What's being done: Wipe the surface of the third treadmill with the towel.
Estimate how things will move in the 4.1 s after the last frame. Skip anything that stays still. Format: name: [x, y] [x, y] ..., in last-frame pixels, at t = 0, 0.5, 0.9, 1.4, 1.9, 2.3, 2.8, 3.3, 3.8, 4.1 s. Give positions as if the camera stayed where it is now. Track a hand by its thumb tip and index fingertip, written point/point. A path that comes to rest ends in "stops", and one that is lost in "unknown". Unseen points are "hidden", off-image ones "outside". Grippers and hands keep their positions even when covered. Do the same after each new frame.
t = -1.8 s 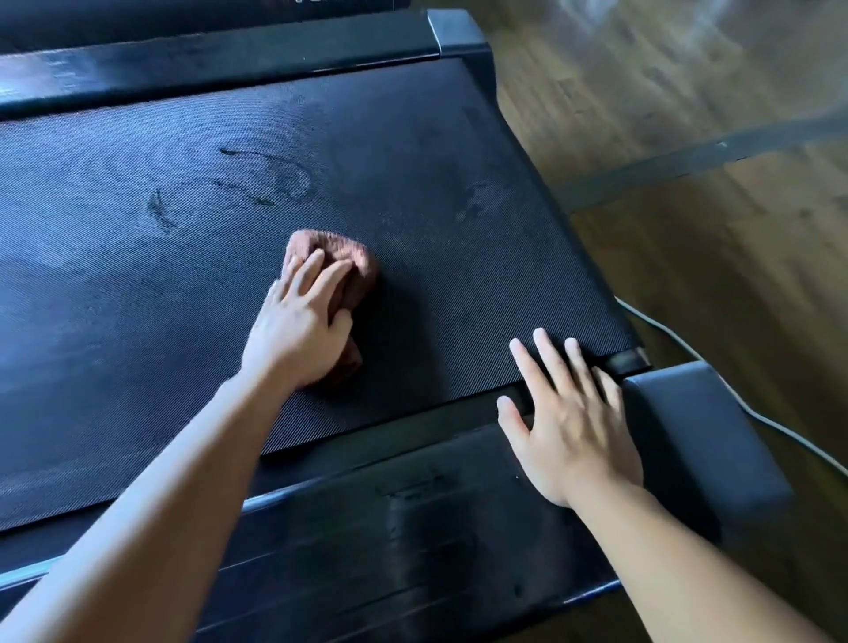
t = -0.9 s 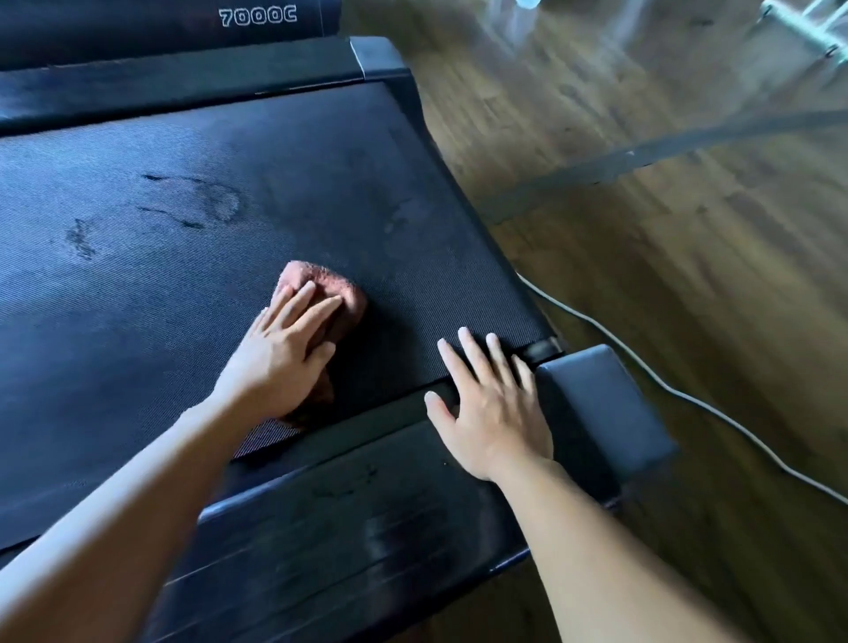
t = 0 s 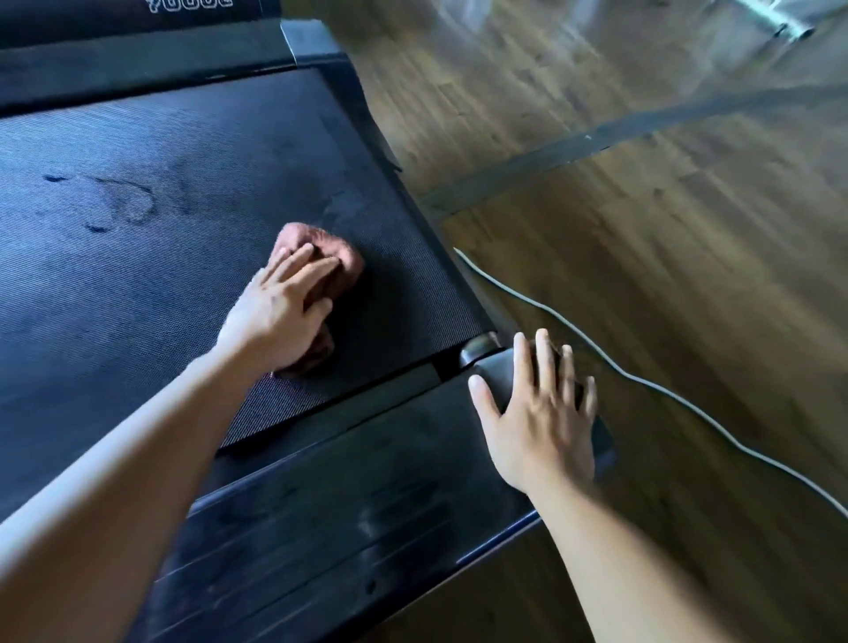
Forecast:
reddish-brown towel: [313, 281] [447, 282] [367, 301] [445, 281] [392, 334] [236, 367] outside outside outside outside
left hand: [326, 301]/[329, 260] [449, 313]/[469, 283] [370, 332]/[389, 296] [470, 308]/[479, 280] [401, 357]/[424, 323] [243, 387]/[263, 343] outside outside outside outside
right hand: [479, 378]/[522, 339] [479, 377]/[522, 335] [480, 377]/[521, 335] [480, 377]/[522, 335] [479, 379]/[515, 345] [429, 402]/[433, 371] [100, 417]/[119, 383] outside outside outside

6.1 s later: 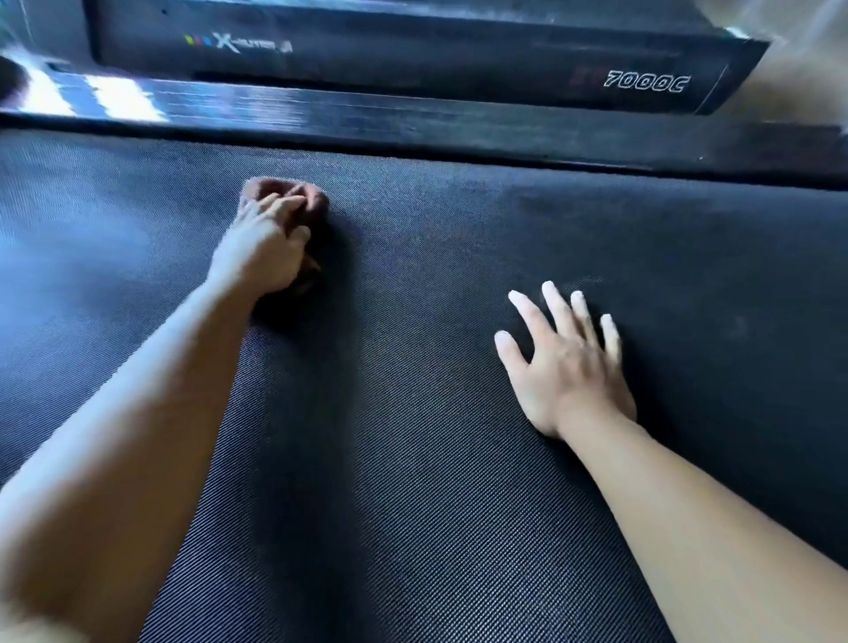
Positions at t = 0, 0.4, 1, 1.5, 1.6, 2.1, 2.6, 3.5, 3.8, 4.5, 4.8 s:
reddish-brown towel: [285, 225] [412, 199] [306, 278] [449, 331] [414, 335] [581, 273] [501, 340] [598, 298] [448, 224] [627, 306] [463, 266]
left hand: [306, 229]/[300, 195] [425, 212]/[424, 182] [325, 280]/[319, 241] [475, 353]/[469, 308] [442, 350]/[431, 306] [618, 290]/[609, 249] [528, 356]/[518, 310] [618, 323]/[624, 277] [469, 230]/[460, 195] [653, 332]/[659, 286] [489, 281]/[474, 245]
right hand: [501, 334]/[515, 291] [504, 333]/[518, 289] [503, 334]/[517, 289] [549, 340]/[551, 300] [598, 348]/[600, 310] [747, 361]/[750, 322] stops

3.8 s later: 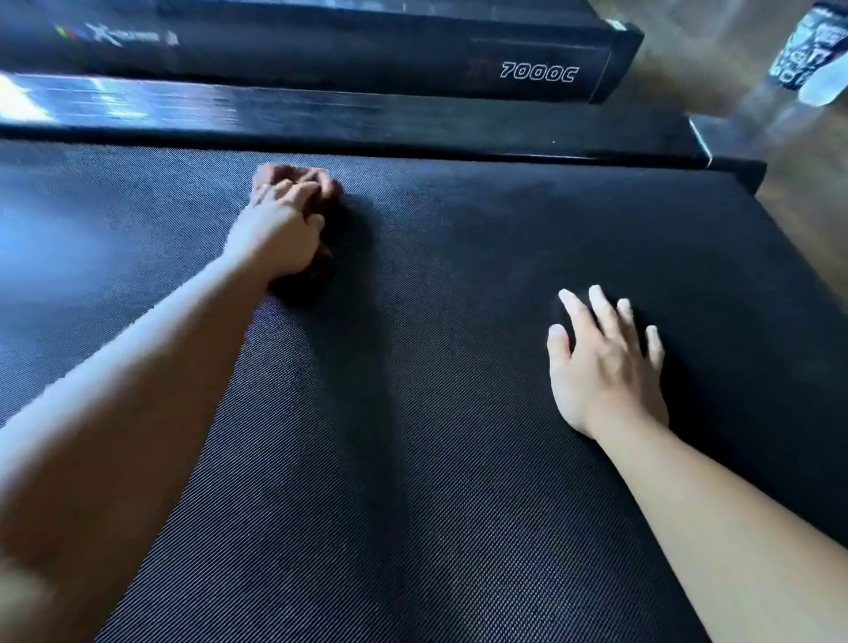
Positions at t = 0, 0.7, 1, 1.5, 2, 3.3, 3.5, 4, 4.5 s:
reddish-brown towel: [297, 215] [456, 286] [300, 256] [454, 290] [348, 254] [441, 357] [386, 319] [647, 331] [460, 260]
left hand: [316, 220]/[308, 185] [477, 309]/[487, 265] [325, 269]/[316, 234] [479, 307]/[483, 265] [375, 260]/[366, 222] [464, 382]/[464, 330] [411, 325]/[406, 280] [675, 358]/[683, 311] [483, 268]/[480, 230]
right hand: [560, 327]/[567, 291] [561, 327]/[570, 288] [561, 326]/[571, 289] [563, 327]/[571, 291] [560, 326]/[570, 291] [575, 332]/[582, 301] [643, 352]/[651, 317] [726, 364]/[732, 325] [727, 360]/[731, 323]

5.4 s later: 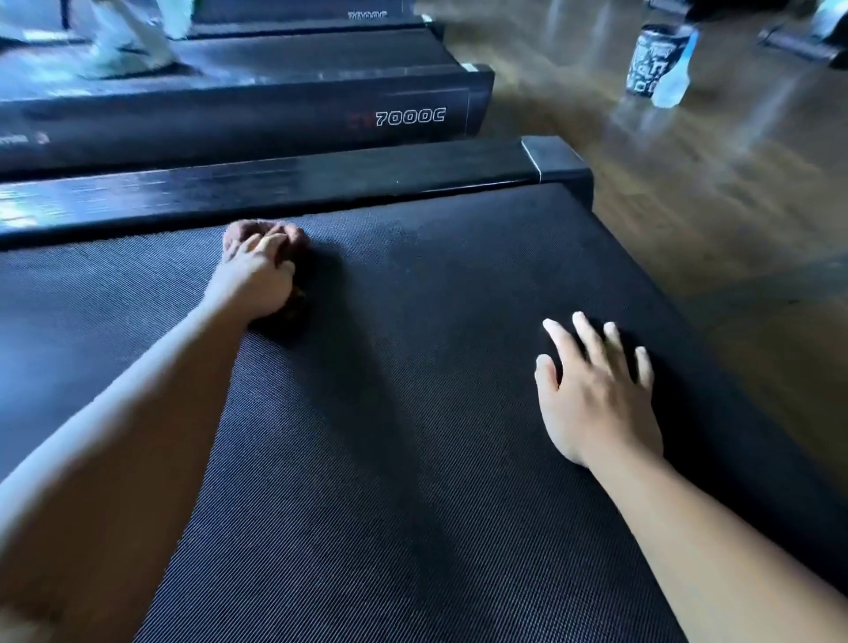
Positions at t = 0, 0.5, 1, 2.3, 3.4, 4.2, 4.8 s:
reddish-brown towel: [266, 261] [467, 261] [327, 282] [599, 371] [519, 386] [574, 234] [678, 365]
left hand: [289, 263]/[279, 230] [482, 276]/[490, 241] [348, 292]/[347, 255] [617, 400]/[636, 353] [535, 414]/[544, 368] [589, 246]/[603, 212] [698, 396]/[722, 355]
right hand: [547, 360]/[553, 321] [547, 358]/[552, 319] [546, 358]/[553, 319] [719, 397]/[718, 360] [721, 394]/[718, 355] [720, 393]/[718, 351] [753, 467]/[753, 425]

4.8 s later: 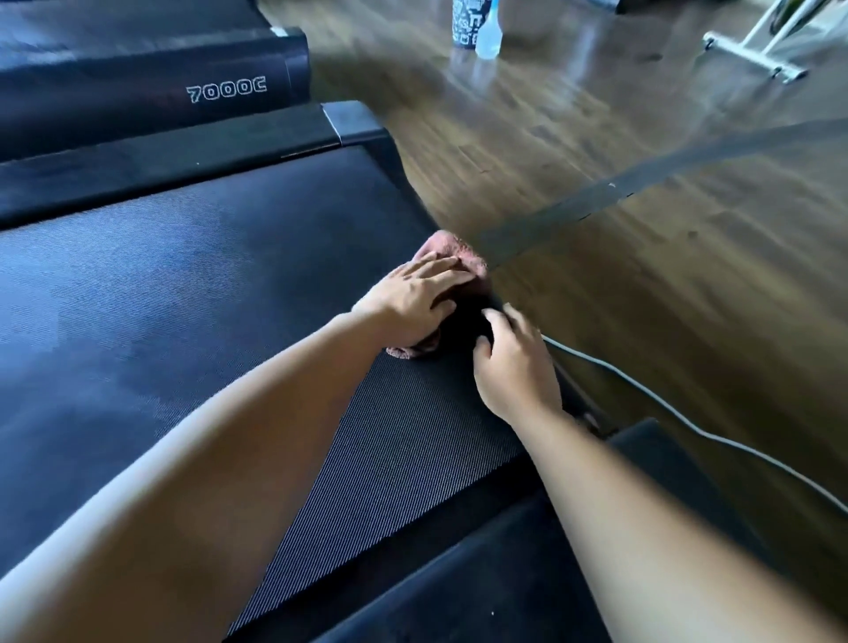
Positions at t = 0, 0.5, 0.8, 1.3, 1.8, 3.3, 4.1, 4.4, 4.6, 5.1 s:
reddish-brown towel: [439, 282] [507, 397] [491, 427] [354, 474] [147, 579] [141, 578] outside outside outside hidden
left hand: [452, 302]/[467, 268] [524, 426]/[550, 386] [510, 456]/[530, 408] [379, 498]/[380, 435] [197, 582]/[164, 508] outside outside outside unknown
right hand: [483, 342]/[488, 314] [538, 481]/[560, 446] [514, 530]/[538, 484] [493, 571]/[515, 513] [385, 590]/[406, 518] outside/[98, 581] outside outside outside unknown

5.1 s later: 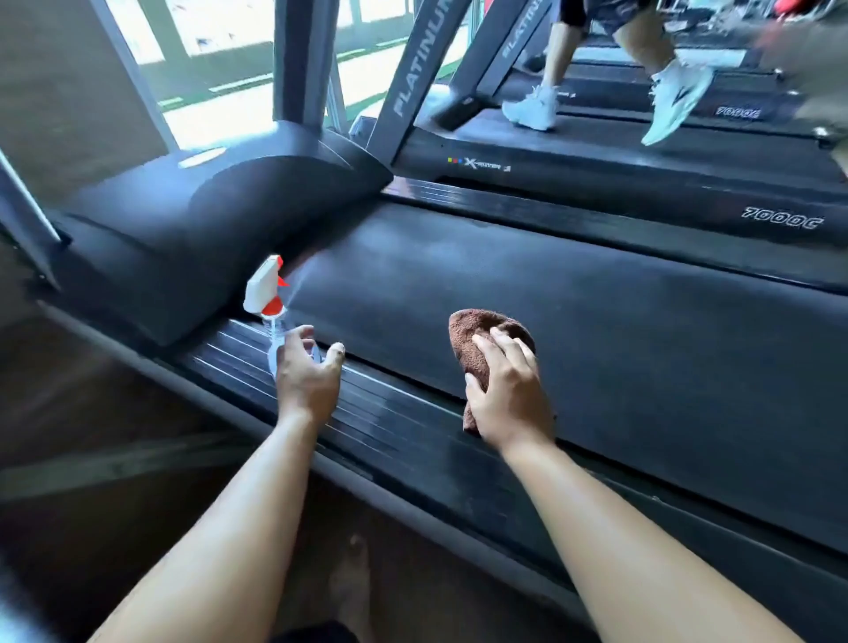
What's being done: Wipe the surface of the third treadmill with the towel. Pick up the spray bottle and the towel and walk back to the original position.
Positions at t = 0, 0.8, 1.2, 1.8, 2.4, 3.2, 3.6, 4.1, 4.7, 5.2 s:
reddish-brown towel: [489, 361] [438, 344] [462, 337] [651, 345] outside outside hidden hidden hidden hidden
clear spray bottle with white and red trigger: [282, 331] [285, 336] [312, 321] [464, 352] [775, 431] outside outside hidden hidden hidden
left hand: [338, 346]/[314, 332] [299, 293]/[291, 285] [326, 277]/[321, 256] [527, 306]/[518, 276] outside outside unknown
right hand: [471, 377]/[477, 336] [423, 364]/[429, 327] [445, 355]/[451, 316] [620, 366]/[638, 312] outside outside unknown

